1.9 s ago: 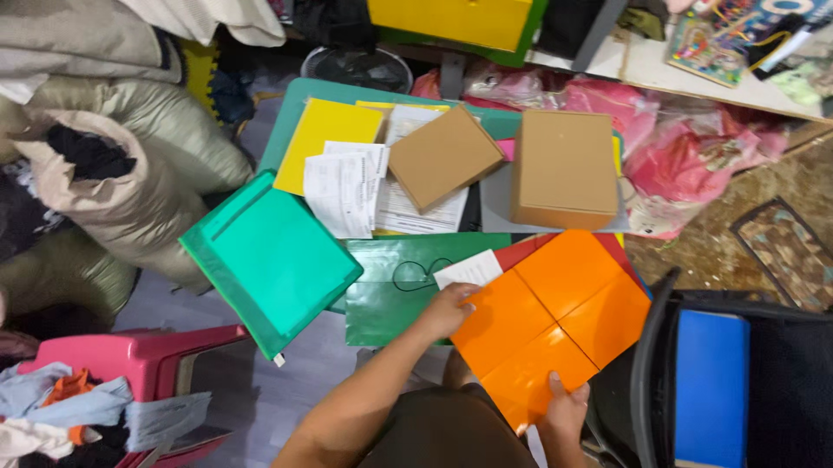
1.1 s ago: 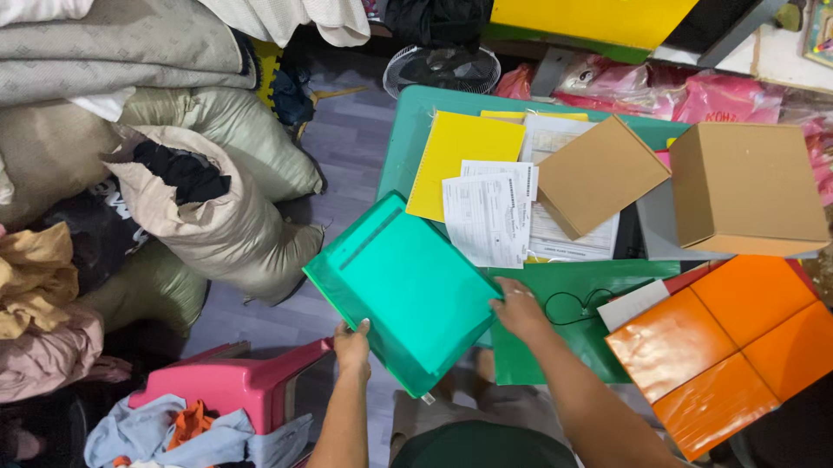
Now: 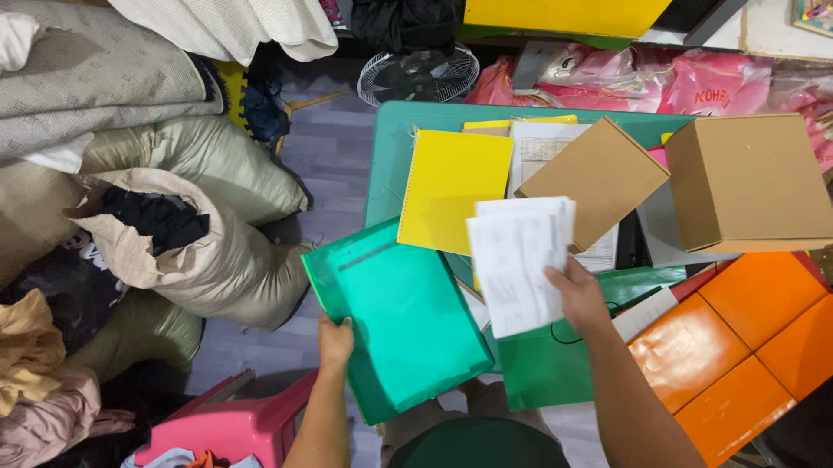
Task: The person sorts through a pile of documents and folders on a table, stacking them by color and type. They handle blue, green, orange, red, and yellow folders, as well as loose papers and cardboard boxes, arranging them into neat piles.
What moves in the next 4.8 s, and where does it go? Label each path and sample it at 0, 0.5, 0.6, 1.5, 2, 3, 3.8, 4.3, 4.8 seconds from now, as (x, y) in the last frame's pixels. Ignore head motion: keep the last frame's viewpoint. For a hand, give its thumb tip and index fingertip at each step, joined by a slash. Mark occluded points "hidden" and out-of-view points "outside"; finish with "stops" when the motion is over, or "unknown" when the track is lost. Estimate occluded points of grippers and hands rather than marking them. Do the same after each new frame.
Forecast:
translucent green plastic folder: (397, 320) (405, 314) (405, 314) (405, 314) (405, 314) (405, 314) (395, 311) (414, 296) (462, 333)
white printed forms: (521, 264) (551, 285) (551, 285) (537, 282) stops
yellow spiral notebook: (454, 189) (457, 190) (461, 189) (526, 285) (627, 196) (601, 187) stops
small cardboard box with logo: hidden hidden hidden (475, 192) (475, 192) (473, 172) (475, 163) stops
clipboard with printed page: (476, 308) (476, 308) (476, 308) (476, 308) (476, 308) (476, 308) hidden hidden (387, 279)
left hand: (347, 317)/(336, 309) (420, 232)/(392, 212) (424, 228)/(397, 212) (447, 299)/(452, 286) (424, 308)/(425, 294) (440, 213)/(436, 192) (348, 311)/(344, 304) (362, 252)/(369, 247) (361, 264)/(346, 251)
right hand: (549, 270)/(545, 253) (587, 288)/(582, 289) (583, 295)/(593, 287) (564, 318)/(565, 290) (651, 232)/(656, 217) (494, 246)/(499, 222) (453, 305)/(464, 274) (448, 305)/(466, 293) (504, 352)/(516, 321)

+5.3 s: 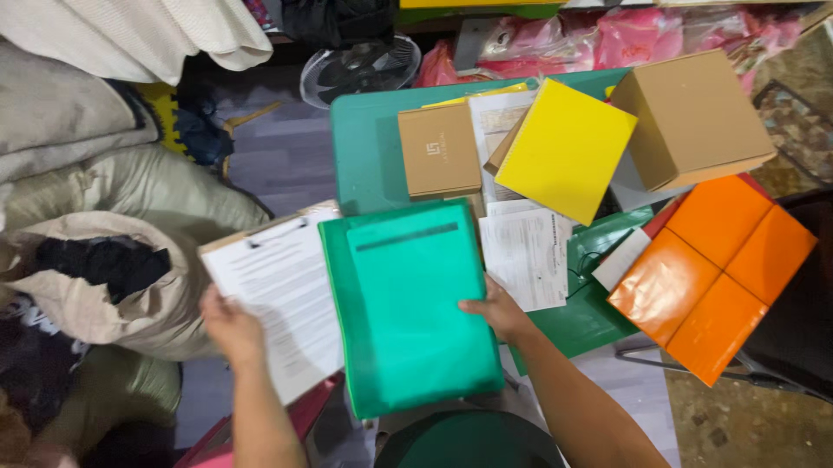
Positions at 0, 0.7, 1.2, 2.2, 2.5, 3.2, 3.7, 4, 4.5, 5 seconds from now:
orange envelope folder: (716, 270) (716, 270) (716, 270) (714, 282) (710, 303) (496, 293) (403, 301) (398, 300) (398, 295) (402, 292)
translucent green plastic folder: (411, 304) (458, 264) (335, 290) stops
clipboard with printed page: (284, 302) (398, 306) (537, 191) (561, 159) stops
left hand: (230, 300)/(221, 283) (330, 279)/(329, 263) (480, 234)/(478, 215) (641, 287)/(629, 261) (623, 299)/(620, 286) (427, 348)/(422, 326) (358, 356)/(347, 345) (354, 351)/(334, 337) (347, 339)/(332, 316) (529, 311)/(529, 290)
right hand: (461, 305)/(460, 271) (472, 311)/(469, 296) (584, 251)/(580, 237) (726, 325)/(734, 321) (731, 354)/(731, 326) (545, 322)/(539, 289) (454, 308)/(465, 285) (451, 318)/(468, 288) (461, 317)/(472, 294) (603, 323)/(603, 320)

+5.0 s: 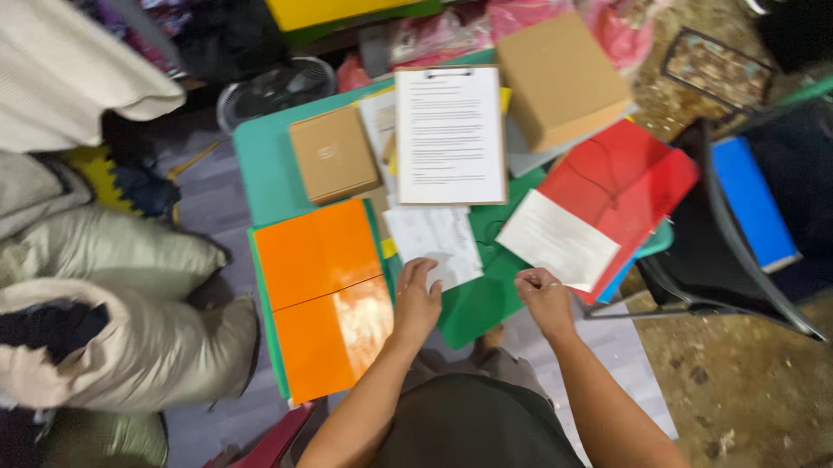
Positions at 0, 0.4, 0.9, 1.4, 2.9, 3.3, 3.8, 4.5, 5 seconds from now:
white paper sheet: (557, 241) (557, 241) (594, 230) (616, 212) (529, 236) (675, 245) stops
red envelope folder with handwriting: (612, 198) (612, 198) (612, 198) (612, 198) (612, 198) (592, 211) (596, 205) (615, 208) (629, 228)
left hand: (438, 284)/(433, 265) (526, 267)/(521, 256) (531, 253)/(532, 248) (540, 247)/(512, 233) (423, 254)/(399, 240) (494, 248)/(478, 228) (521, 264)/(505, 246) (501, 258)/(495, 245) (519, 205)/(509, 194)
right hand: (519, 281)/(519, 278) (605, 276)/(606, 273) (586, 293)/(596, 263) (616, 243)/(631, 242) (624, 257)/(644, 253) (617, 257)/(635, 256) (637, 235)/(635, 238) (645, 230)/(656, 200) (672, 269)/(660, 234)

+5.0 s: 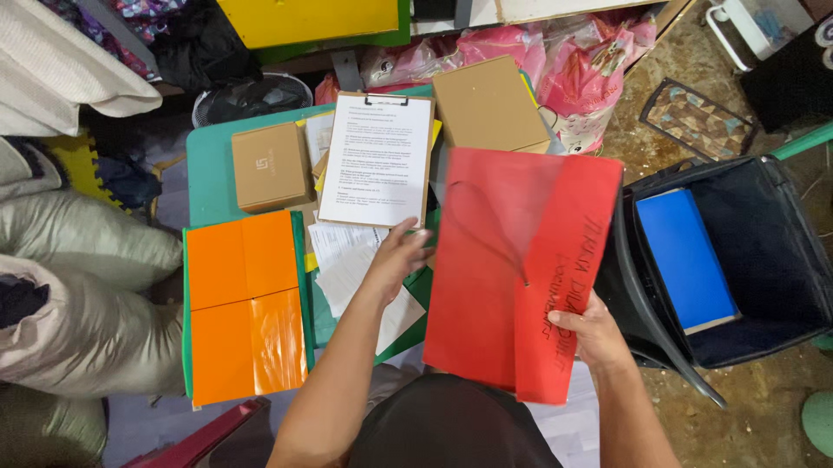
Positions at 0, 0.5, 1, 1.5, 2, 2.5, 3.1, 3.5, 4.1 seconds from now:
red envelope folder with handwriting: (518, 270) (503, 276) (495, 310) (472, 299) (462, 281) (490, 257) (470, 276) (428, 273) (254, 299)
left hand: (419, 236)/(418, 223) (419, 239)/(410, 224) (442, 257)/(440, 261) (407, 237)/(404, 237) (409, 265)/(418, 253) (396, 244)/(427, 235) (391, 265)/(406, 256) (365, 275)/(374, 257) (232, 317)/(235, 300)
right hand: (552, 316)/(552, 280) (535, 277)/(539, 237) (517, 292)/(519, 264) (535, 295)/(535, 266) (538, 284)/(539, 230) (556, 225)/(554, 201) (562, 231)/(544, 233) (524, 250)/(513, 239) (355, 303)/(347, 281)

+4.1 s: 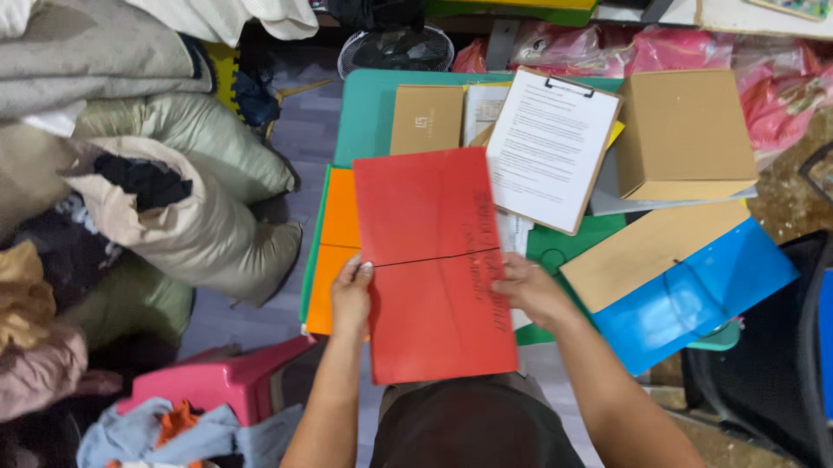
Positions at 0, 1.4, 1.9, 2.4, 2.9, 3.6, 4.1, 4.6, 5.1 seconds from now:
red envelope folder with handwriting: (433, 263) (393, 261) (392, 253) (360, 246) stops
blue envelope folder with tan inner flap: (677, 277) (677, 277) (677, 277) (677, 277) (677, 277) (673, 272) (675, 269) (669, 271) (653, 311)
left hand: (370, 264)/(373, 249) (337, 250)/(336, 233) (338, 244)/(333, 224) (435, 267)/(437, 247) (559, 301)/(553, 270) (585, 280)/(583, 279) (590, 292)/(562, 255) (601, 312)/(603, 305) (558, 310)/(524, 251)
right hand: (495, 288)/(487, 263) (426, 285)/(443, 279) (445, 282)/(455, 277) (551, 311)/(555, 320) (664, 344)/(703, 351) (683, 337)/(680, 339) (673, 329)/(679, 336) (689, 321)/(678, 310) (668, 380)/(663, 336)

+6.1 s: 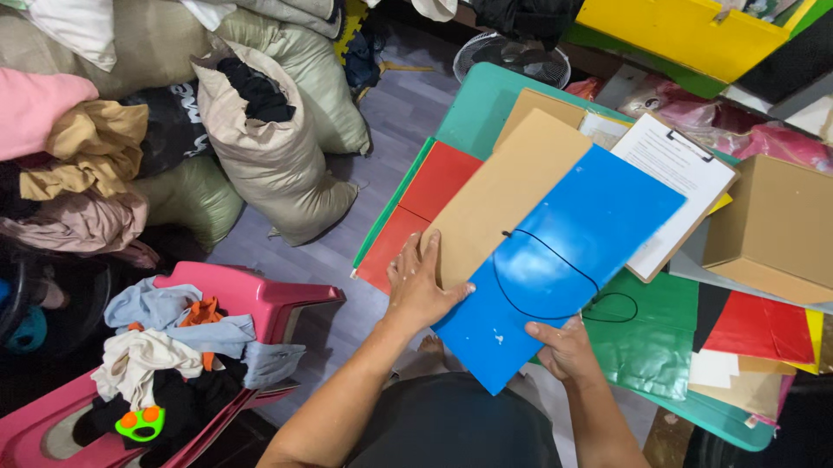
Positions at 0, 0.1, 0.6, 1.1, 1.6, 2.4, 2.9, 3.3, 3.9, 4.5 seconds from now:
blue envelope folder with tan inner flap: (540, 241) (536, 236) (548, 238) (564, 238) (557, 265) (603, 291) (595, 311) (605, 317) (631, 313) (654, 295)
left hand: (471, 292)/(431, 231) (468, 285)/(425, 232) (506, 266)/(461, 222) (434, 210)/(436, 201) (495, 249)/(506, 244) (590, 277)/(586, 271) (564, 286)/(568, 279) (561, 234)/(568, 221) (572, 214)/(577, 199) (513, 274)/(523, 273)
right hand: (528, 326)/(533, 290) (522, 325)/(528, 285) (533, 339)/(531, 296) (594, 321)/(602, 286) (619, 310)/(609, 270) (628, 320)/(611, 294) (646, 318)/(632, 285) (653, 332)/(642, 293) (685, 329)/(659, 294) (806, 337)/(803, 310)

